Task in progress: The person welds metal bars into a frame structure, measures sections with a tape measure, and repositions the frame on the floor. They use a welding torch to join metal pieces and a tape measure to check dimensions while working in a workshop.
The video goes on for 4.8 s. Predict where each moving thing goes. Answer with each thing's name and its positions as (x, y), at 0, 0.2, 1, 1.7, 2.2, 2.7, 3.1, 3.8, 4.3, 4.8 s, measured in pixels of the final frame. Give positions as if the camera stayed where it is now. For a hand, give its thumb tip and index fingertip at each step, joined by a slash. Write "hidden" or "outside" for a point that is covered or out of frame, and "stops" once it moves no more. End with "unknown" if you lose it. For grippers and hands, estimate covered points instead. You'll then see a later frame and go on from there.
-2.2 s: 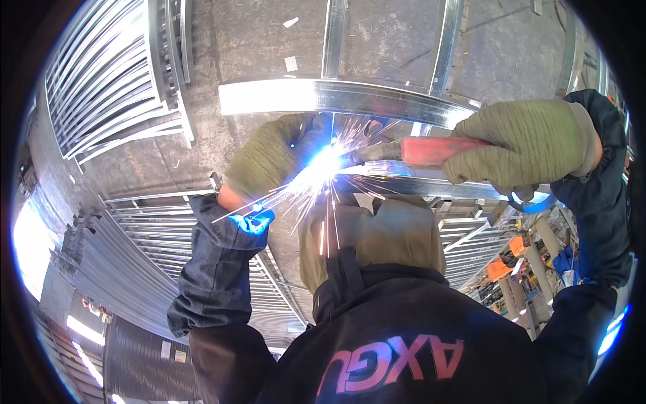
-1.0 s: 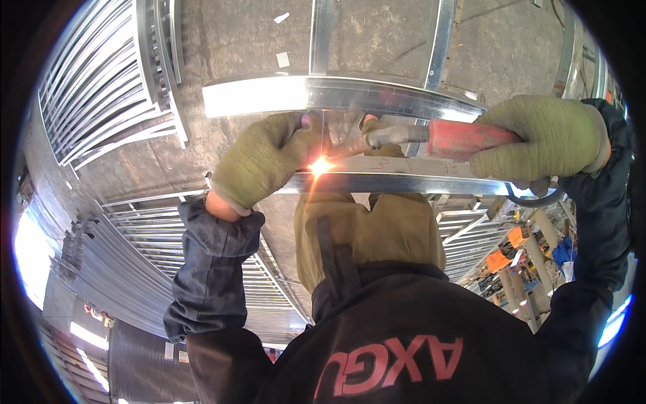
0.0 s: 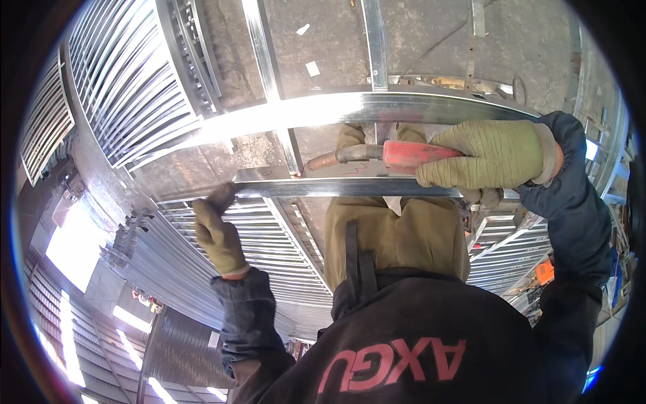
red-handled welding torch: (406, 155) (428, 173) (576, 249) (538, 263) (554, 252) (564, 231) (541, 222) (504, 226) (506, 217) (534, 213)
long curved metal frame: (389, 106) (389, 106) (538, 95) (564, 100) (556, 90) (553, 94) (569, 111) (562, 109) (578, 105) (563, 90)
left hand: (202, 203)/(224, 187) (266, 225)/(289, 221) (363, 113)/(346, 123) (360, 82)/(345, 87) (368, 84)/(352, 85) (368, 91)/(346, 99) (383, 100)/(369, 105) (380, 82)/(380, 83) (358, 67)/(358, 72) (364, 79)/(348, 89)
right hand: (421, 176)/(438, 186) (445, 210)/(446, 189) (569, 260)/(554, 250) (532, 267)/(525, 253) (550, 255)/(543, 239) (562, 243)/(549, 223) (536, 232)/(523, 219) (494, 235)/(481, 226) (499, 238)/(485, 209) (529, 226)/(516, 208)

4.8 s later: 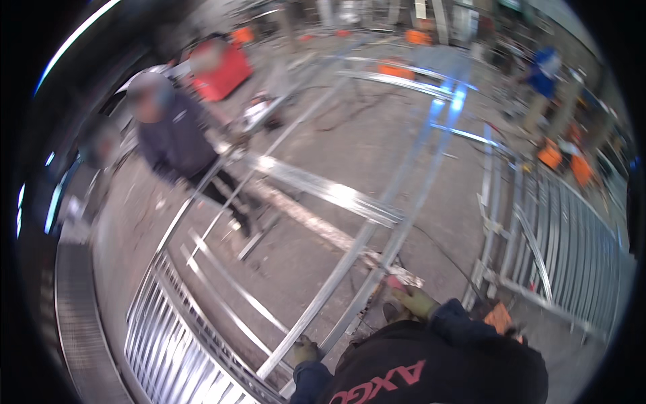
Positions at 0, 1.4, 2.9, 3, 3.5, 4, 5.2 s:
red-handled welding torch: (395, 284) (479, 283) (497, 282) (516, 255) (556, 192) (542, 131) (520, 66)
long curved metal frame: (382, 207) (374, 208) (448, 82) stops
left hand: (305, 334)/(308, 343) (300, 339)/(303, 346) (318, 323)/(301, 325) (363, 288)/(346, 284) (431, 207)/(422, 200) (447, 144)/(442, 139) (463, 81)/(459, 83)
right hand: (394, 291)/(394, 294) (471, 278)/(467, 286) (490, 283)/(489, 288) (508, 253)/(505, 259) (562, 190)/(545, 193) (547, 128)/(534, 136) (522, 63)/(517, 69)

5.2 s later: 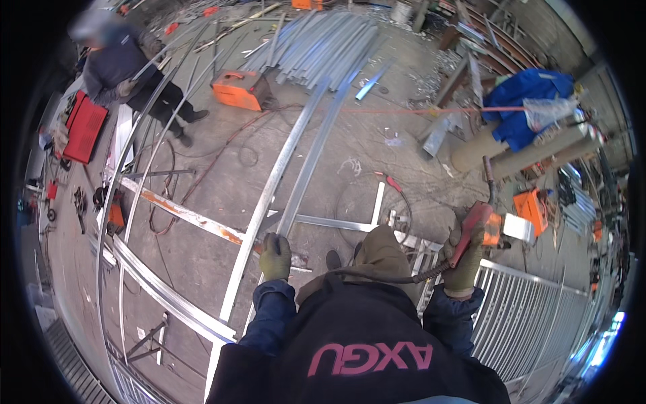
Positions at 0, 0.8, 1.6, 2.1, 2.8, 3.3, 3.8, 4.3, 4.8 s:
red-handled welding torch: (476, 219) (389, 92) (334, 70) (310, 84) (272, 118) (334, 333) (400, 381) (387, 337) (351, 390)
left hand: (282, 237)/(277, 237) (311, 144)/(312, 155) (364, 165)/(363, 168) (350, 157)/(346, 162) (368, 180)/(357, 184) (378, 325)/(386, 321) (410, 373)/(419, 361) (384, 347)/(387, 323) (348, 391)/(335, 382)
right hand: (484, 227)/(462, 212) (390, 88)/(380, 101) (338, 67)/(337, 84) (307, 75)/(304, 96) (276, 117)/(269, 134) (324, 324)/(329, 322) (286, 324)/(289, 318) outside outside

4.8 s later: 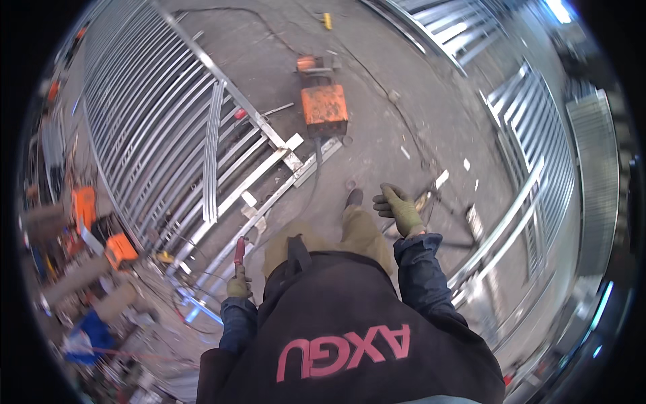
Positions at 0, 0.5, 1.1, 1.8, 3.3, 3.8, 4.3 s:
red-handled welding torch: (240, 250) (308, 235) (375, 207) (383, 225) (381, 258) (331, 307) (214, 360)
orange wire feeder with copper spool: (323, 103) (323, 103) (324, 103) (340, 114) (329, 167) hidden hidden
left hand: (240, 263)/(249, 280) (313, 243)/(329, 254) (396, 212)/(406, 220) (403, 226)/(415, 230) (409, 250)/(413, 241) (387, 287)/(387, 281) (269, 346)/(274, 335)
right hand: (385, 184)/(381, 186) (356, 85)/(358, 86) (307, 78)/(312, 74) (336, 97)/(337, 97) (323, 148)/(314, 143) (332, 310)/(335, 303) (216, 368)/(226, 360)

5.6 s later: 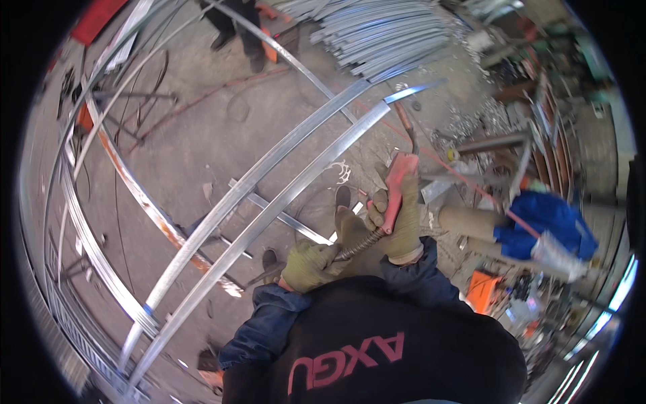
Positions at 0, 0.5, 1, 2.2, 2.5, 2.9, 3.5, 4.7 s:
red-handled welding torch: (401, 177) (436, 75) (451, 47) (407, 36) (400, 61) (379, 74) (382, 84) (381, 88)
left hand: (344, 263)/(342, 244) (436, 168)/(423, 165) (468, 109)/(453, 114) (465, 76)/(448, 80) (325, 126)/(327, 142) (341, 120)/(346, 142) (339, 126)/(343, 143) (336, 134)/(340, 144)
right hand: (420, 173)/(387, 199) (448, 69)/(417, 82) (466, 47)/(445, 53) (433, 31)/(417, 33) (426, 40)/(398, 50) (393, 49)/(379, 67) (395, 63)/(381, 79) (393, 73)/(378, 85)

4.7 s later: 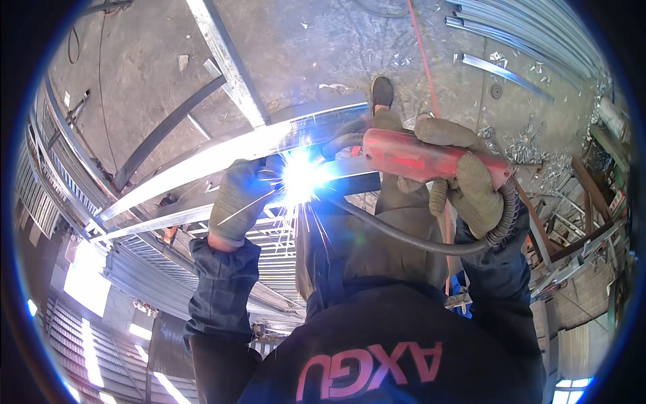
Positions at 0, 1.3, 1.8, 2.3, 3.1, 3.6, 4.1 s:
red-handled welding torch: (409, 156) (405, 156) (399, 151) (394, 155) (424, 162) (427, 197) (416, 185)
left hand: (277, 162)/(283, 168) (282, 153)/(281, 174) (282, 161)/(284, 171) (284, 164)/(284, 171) (282, 153)/(281, 172) (278, 159)/(282, 164) (275, 136)/(284, 140)
right hand: (463, 163)/(422, 128) (469, 182)/(448, 152) (460, 158)/(416, 123) (453, 175)/(425, 135) (499, 186)/(445, 138) (443, 249)/(452, 194) (415, 225)/(414, 194)

